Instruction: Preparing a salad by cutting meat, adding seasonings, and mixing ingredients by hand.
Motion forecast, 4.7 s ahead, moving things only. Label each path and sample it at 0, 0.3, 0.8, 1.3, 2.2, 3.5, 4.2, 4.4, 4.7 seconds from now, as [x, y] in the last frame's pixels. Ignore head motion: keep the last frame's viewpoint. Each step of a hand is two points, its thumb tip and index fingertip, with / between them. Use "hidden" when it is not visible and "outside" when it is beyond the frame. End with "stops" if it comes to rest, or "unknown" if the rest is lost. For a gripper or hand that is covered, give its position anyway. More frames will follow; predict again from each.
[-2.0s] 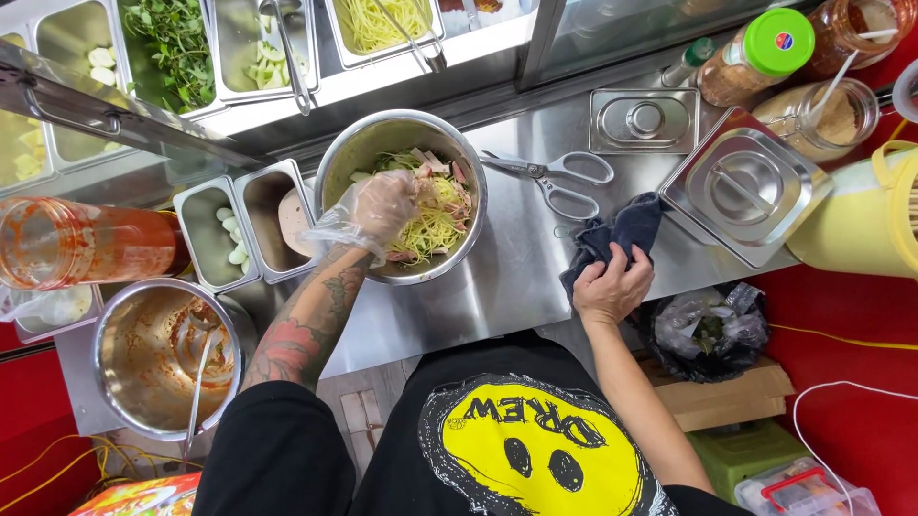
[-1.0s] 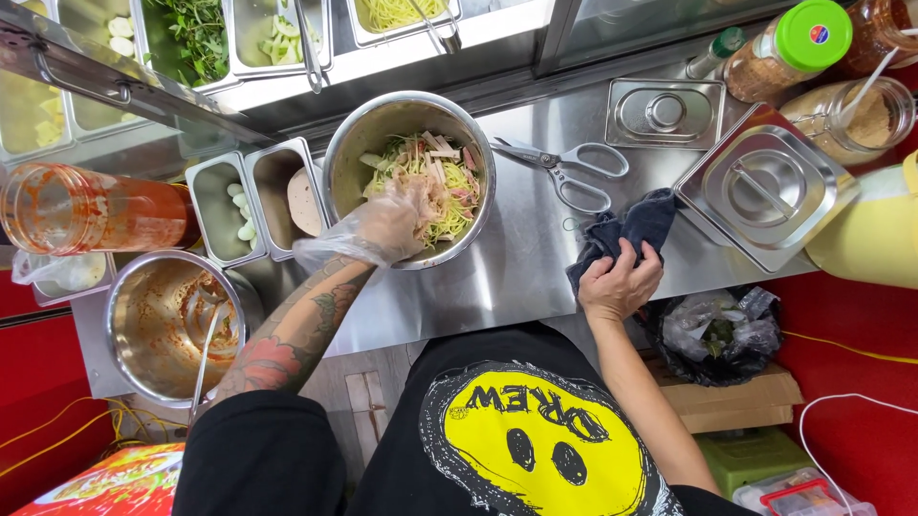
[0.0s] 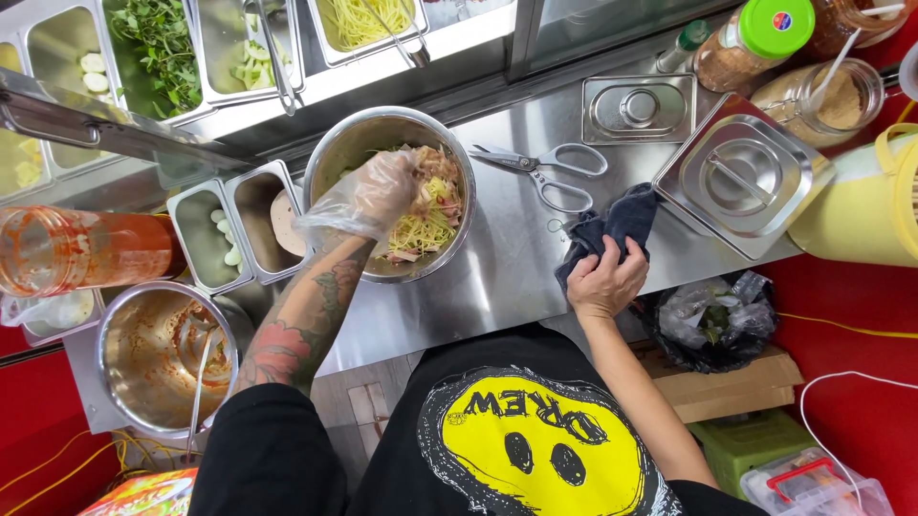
left hand: [418, 174]/[422, 169] [375, 180]/[378, 168] [395, 171]/[375, 161] [372, 190]/[373, 186] [363, 195]/[364, 199] [396, 174]/[369, 185] [404, 201]/[392, 160] [404, 189]/[412, 191] [415, 178]/[394, 181]
right hand: [592, 256]/[607, 236] [591, 254]/[606, 235] [593, 254]/[607, 234] [565, 247]/[587, 224] [310, 71]/[309, 71] [593, 252]/[618, 229] stops

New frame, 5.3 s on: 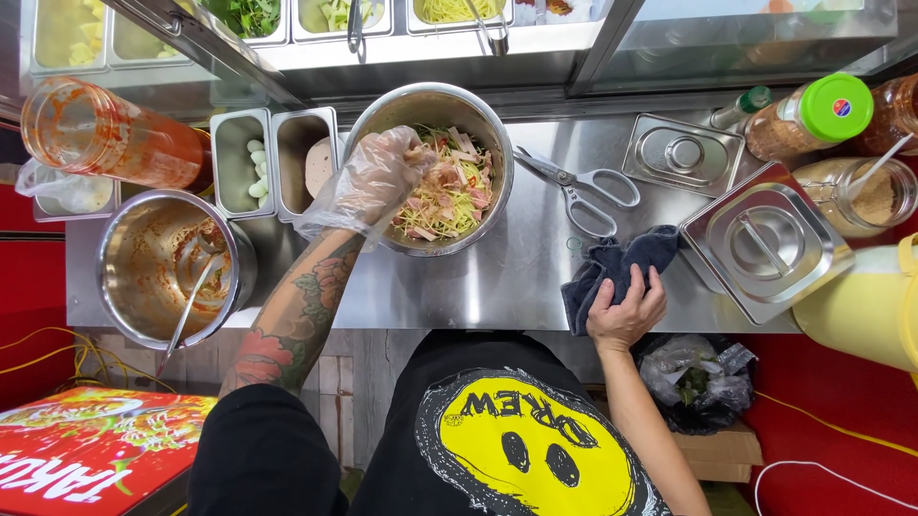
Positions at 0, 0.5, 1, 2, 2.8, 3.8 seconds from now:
left hand: [432, 155]/[415, 158] [408, 160]/[405, 139] [379, 140]/[374, 124] [346, 131]/[357, 137] [467, 157]/[459, 132] [313, 224]/[303, 202]
right hand: [606, 279]/[635, 266] [606, 280]/[635, 265] [613, 281]/[615, 283] [329, 273]/[356, 233] [500, 180]/[427, 168] [339, 188]/[296, 173]

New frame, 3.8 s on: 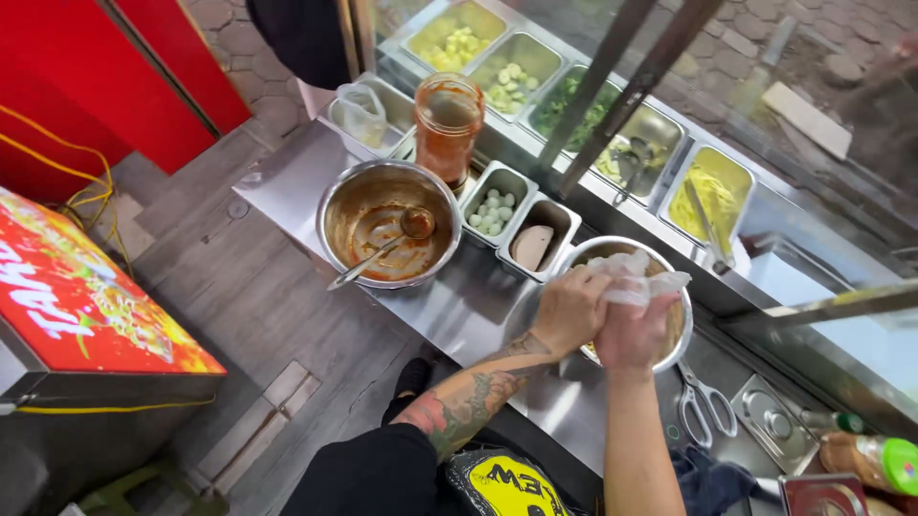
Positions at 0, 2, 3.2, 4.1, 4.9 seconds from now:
steel mixing bowl of salad: [624, 301] [624, 301] [706, 368] [809, 415] [790, 420]
white plastic seasoning spoon: outside outside outside outside [845, 432]
right hand: [681, 296]/[618, 257] outside outside outside [908, 462]/[895, 451]

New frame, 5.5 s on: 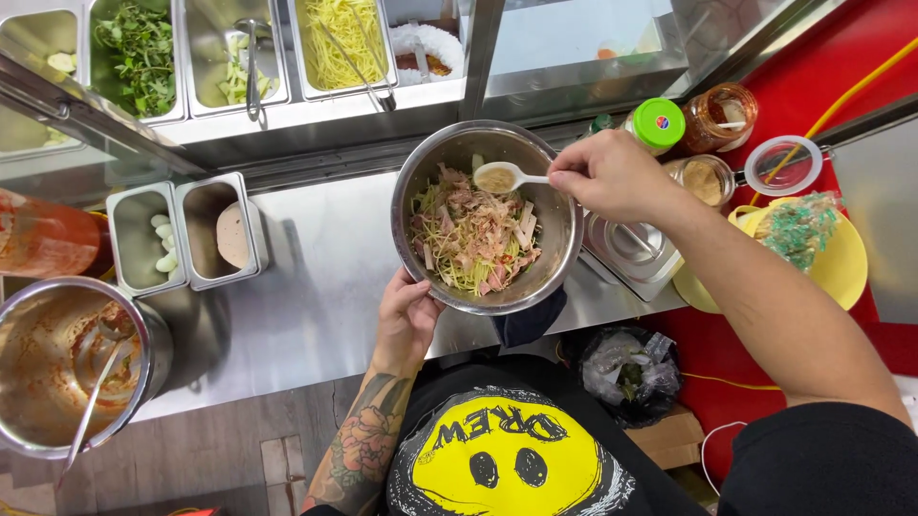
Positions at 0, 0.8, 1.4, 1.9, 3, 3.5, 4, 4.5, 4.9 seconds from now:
steel mixing bowl of salad: [486, 216] [507, 227] [440, 236] [389, 262] [488, 211] [511, 205] [516, 203] [538, 184] [526, 194]
white plastic seasoning spoon: [516, 178] [518, 195] [711, 191] [712, 175] stops
chili-stained plastic spoon: [730, 125] [730, 125] [730, 125] [721, 122] [720, 121] [718, 120] [728, 121] [753, 123] [743, 119]
left hand: [422, 281]/[432, 254] [433, 282]/[448, 254] [385, 301]/[393, 284] [367, 330]/[354, 309] [427, 270]/[430, 254] [440, 262]/[452, 246] [441, 258]/[456, 248] [467, 230]/[480, 219] [456, 236]/[468, 226]
right hand: [557, 183]/[555, 180] [555, 193]/[557, 192] [757, 174]/[745, 164] [746, 121]/[748, 115] [753, 121]/[756, 123] [747, 122]/[758, 128] [756, 148]/[763, 153] [778, 145]/[780, 145] [745, 119]/[738, 123]

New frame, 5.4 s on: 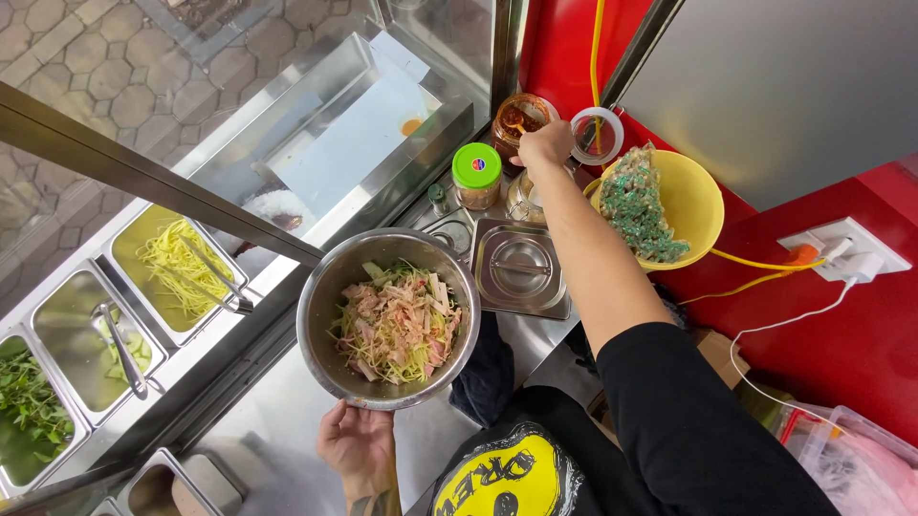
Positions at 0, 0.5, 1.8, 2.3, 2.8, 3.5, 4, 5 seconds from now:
steel mixing bowl of salad: [389, 318] [379, 316] [431, 246] [431, 236] [437, 250] [409, 290] [400, 300] [439, 217]
chili-stained plastic spoon: [519, 126] [523, 134] [536, 137] [529, 136] [435, 270] [401, 324] [420, 336] [513, 181]
left hand: [338, 403]/[353, 377] [325, 399]/[340, 375] [372, 321]/[391, 302] [383, 306]/[392, 292] [389, 326]/[395, 306] [362, 374]/[369, 346] [355, 388]/[362, 358] [387, 299]/[401, 280]
right hand: [529, 138]/[541, 134] [534, 158]/[537, 153] [548, 171]/[545, 163] [547, 171]/[539, 167] [490, 281]/[482, 279] [463, 332]/[454, 327] [486, 346]/[476, 341] [576, 192]/[566, 191]

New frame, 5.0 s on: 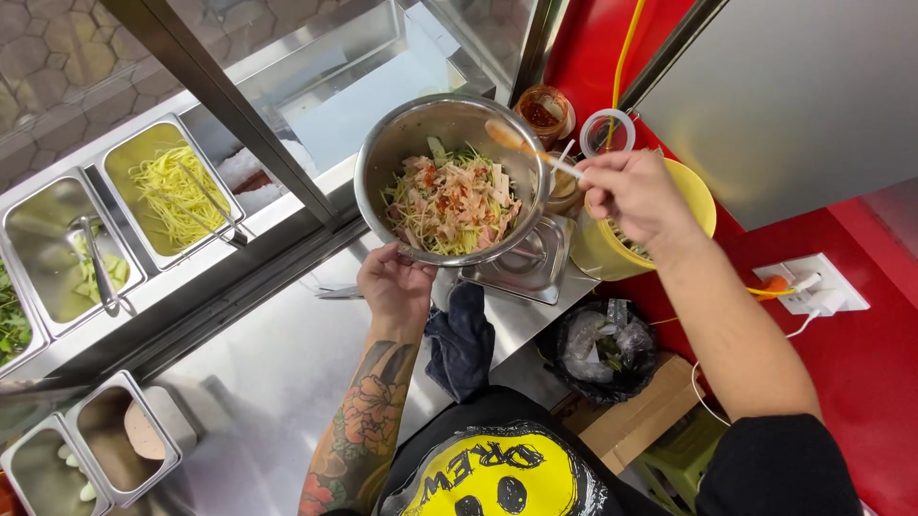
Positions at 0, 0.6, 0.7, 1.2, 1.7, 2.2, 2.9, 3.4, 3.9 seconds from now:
steel mixing bowl of salad: [452, 179] [371, 287] [341, 330] [306, 381] [306, 367] stops
chili-stained plastic spoon: [534, 151] [542, 121] [544, 121] [554, 123] stops
small green-capped shaker bottle: hidden [449, 173] [449, 173] [403, 215] [330, 282] [314, 343] [268, 365] [290, 335] [326, 356]
left hand: [390, 247]/[406, 232] [324, 380]/[337, 352] [312, 420]/[318, 391] [304, 467]/[302, 435] [320, 459]/[320, 433] [298, 491]/[296, 490] stops
right hand: [589, 172]/[580, 170] [556, 121]/[559, 111] [525, 137]/[530, 119] [437, 184]/[433, 164] [350, 260]/[332, 260] [331, 340]/[302, 340] [279, 361]/[255, 365] [293, 329]/[283, 335] [336, 359]/[318, 349]

